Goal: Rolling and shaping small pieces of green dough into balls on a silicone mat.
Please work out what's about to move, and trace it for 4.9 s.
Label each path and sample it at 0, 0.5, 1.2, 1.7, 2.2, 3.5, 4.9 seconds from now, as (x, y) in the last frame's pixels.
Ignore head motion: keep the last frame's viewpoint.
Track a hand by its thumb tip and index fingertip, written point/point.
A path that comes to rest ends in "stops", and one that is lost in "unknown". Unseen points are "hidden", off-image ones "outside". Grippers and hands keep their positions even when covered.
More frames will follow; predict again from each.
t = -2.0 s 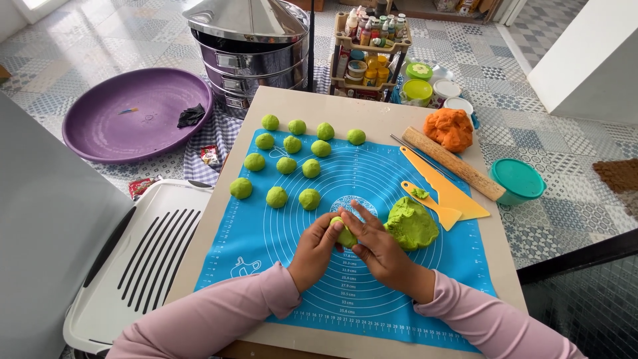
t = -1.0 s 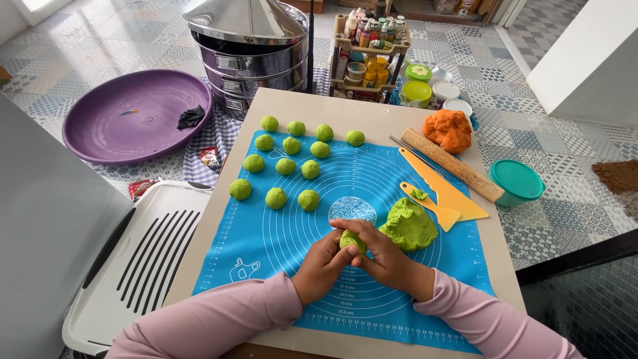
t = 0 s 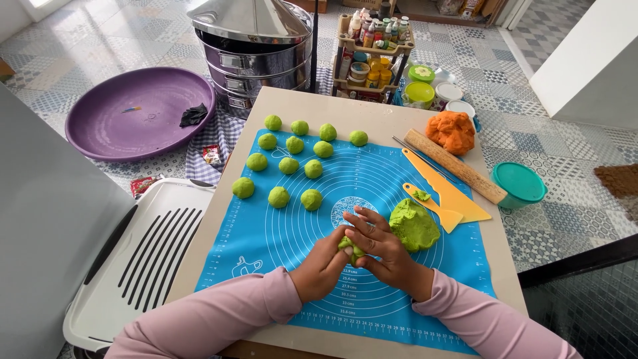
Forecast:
small green dough ball: (350, 248) (350, 244) (348, 258) (344, 255) (352, 265) (336, 237) (343, 244)
left hand: (352, 247)/(365, 235) (356, 244)/(365, 237) (371, 266)/(367, 244) (349, 235)/(363, 231) (359, 246)/(368, 258) (329, 214)/(346, 226) (330, 221)/(361, 240)
right hand: (355, 262)/(347, 233) (372, 246)/(344, 221) (347, 260)/(346, 246) (336, 277)/(338, 239) (357, 254)/(349, 216) (361, 249)/(360, 205) (352, 271)/(350, 235)

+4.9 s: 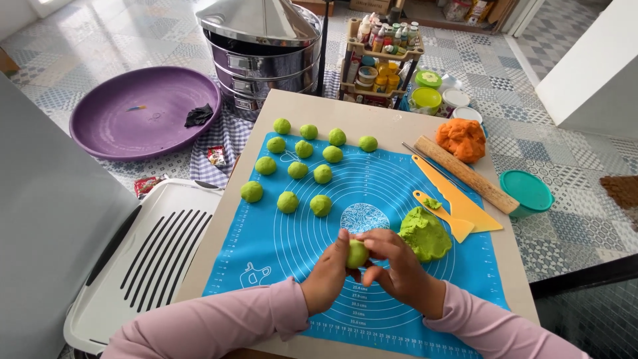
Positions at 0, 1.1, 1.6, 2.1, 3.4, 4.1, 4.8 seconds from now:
small green dough ball: (356, 253) (363, 162) stops
large green dough lump: (425, 234) (425, 234) (408, 253) (443, 244) (382, 333) (367, 306) (367, 298)
left hand: (344, 229)/(374, 249) (318, 210)/(324, 190) (348, 247)/(357, 224) (370, 289)/(379, 266) (378, 349)/(407, 334) (378, 331)/(373, 284) (361, 316)/(363, 277)
right hand: (367, 282)/(365, 244) (376, 178)/(372, 153) (385, 258)/(401, 244) (436, 244)/(443, 244) (416, 343)/(426, 354) (365, 328)/(359, 243) (373, 333)/(369, 283)

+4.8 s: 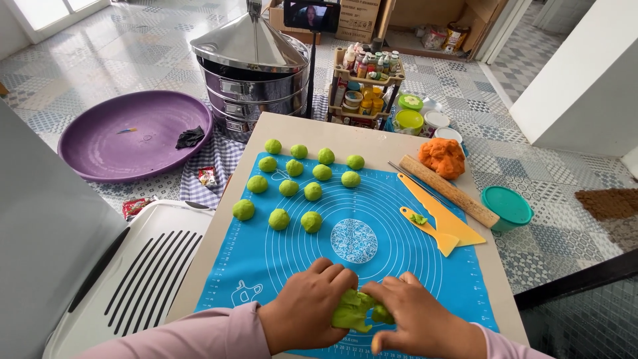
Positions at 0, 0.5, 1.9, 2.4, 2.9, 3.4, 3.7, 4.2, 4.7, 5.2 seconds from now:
large green dough lump: (359, 310) (352, 342) (438, 196) (432, 206) (438, 199) (438, 205) stops
small green dough piece: hidden hidden (382, 276) (379, 274) (378, 272) (343, 244) (349, 257) (342, 287) (346, 278) (325, 275)
left hand: (353, 330)/(355, 290) outside/(351, 322) (394, 285)/(400, 257) (405, 308)/(402, 285) (403, 284)/(387, 278) (340, 233)/(348, 225) (350, 247)/(363, 239) (363, 283)/(351, 297) (359, 280)/(367, 287) (335, 237)/(338, 273)
right hand: (366, 345)/(360, 297) (360, 341)/(378, 337) (433, 199)/(441, 177) (433, 198)/(446, 183) (412, 222)/(404, 215) (360, 270)/(363, 237) (349, 268)/(360, 250) (356, 276)/(356, 274) (376, 251)/(373, 261) (436, 193)/(441, 188)

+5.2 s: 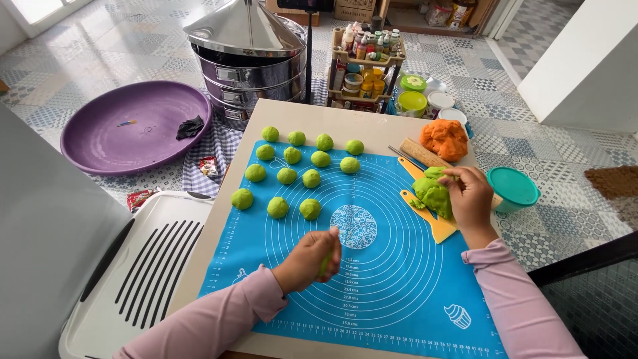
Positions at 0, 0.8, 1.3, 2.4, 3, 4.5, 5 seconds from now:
small green dough piece: (325, 263) (364, 255) (388, 249) (341, 242) (335, 243) (340, 245) (337, 250)
left hand: (334, 225)/(338, 260) (318, 224)/(347, 220) (338, 238)/(360, 221) (343, 241)/(354, 232) (335, 236)/(346, 235) (339, 243)/(351, 225) (335, 255)/(350, 239)
right hand: (438, 177)/(444, 172) (346, 280)/(341, 253) (372, 254)/(382, 256) (428, 205)/(408, 195) (409, 207)/(403, 201) (403, 220)/(403, 212) (426, 194)/(426, 178)

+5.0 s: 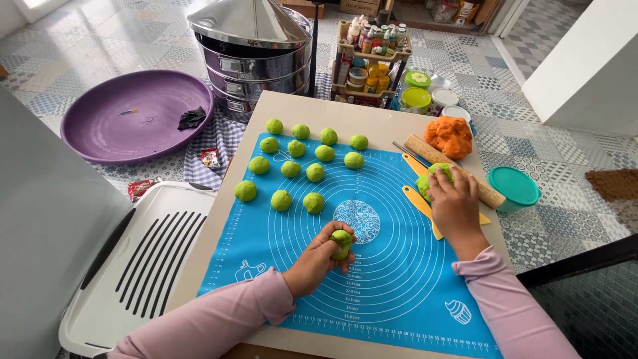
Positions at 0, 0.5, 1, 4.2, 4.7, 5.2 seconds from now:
small green dough piece: (340, 244) (346, 248) (349, 249) (363, 247) (361, 251) (360, 252)
left hand: (338, 250)/(353, 234) (350, 247)/(361, 233) (354, 251)/(358, 222) unknown
right hand: (429, 191)/(429, 175) (414, 197)/(426, 166) (339, 271)/(336, 228) (367, 238)/(352, 241) (364, 241)/(349, 243) (363, 242)/(349, 243)

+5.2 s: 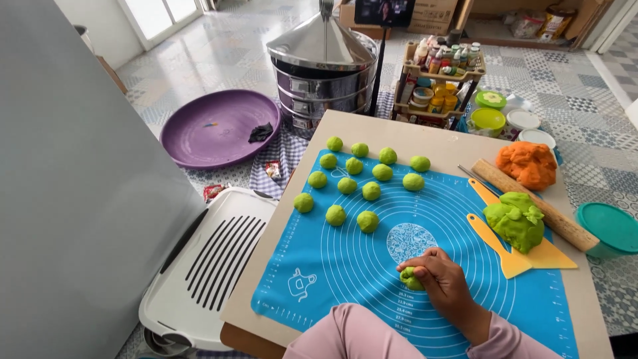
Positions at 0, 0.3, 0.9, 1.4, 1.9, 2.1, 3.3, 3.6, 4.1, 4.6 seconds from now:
small green dough piece: (412, 278) (411, 277) (418, 268) (402, 263) (396, 263) (398, 264) (401, 280) (395, 275) (387, 282) (394, 272)
right hand: (416, 268)/(400, 267) (416, 269)/(399, 267) (434, 273)/(421, 260) (502, 223)/(482, 215) (498, 223)/(509, 202) (507, 217)/(519, 213) (419, 282)/(425, 273) (495, 223)/(507, 212) (509, 216)/(516, 217) (514, 214)/(521, 213)

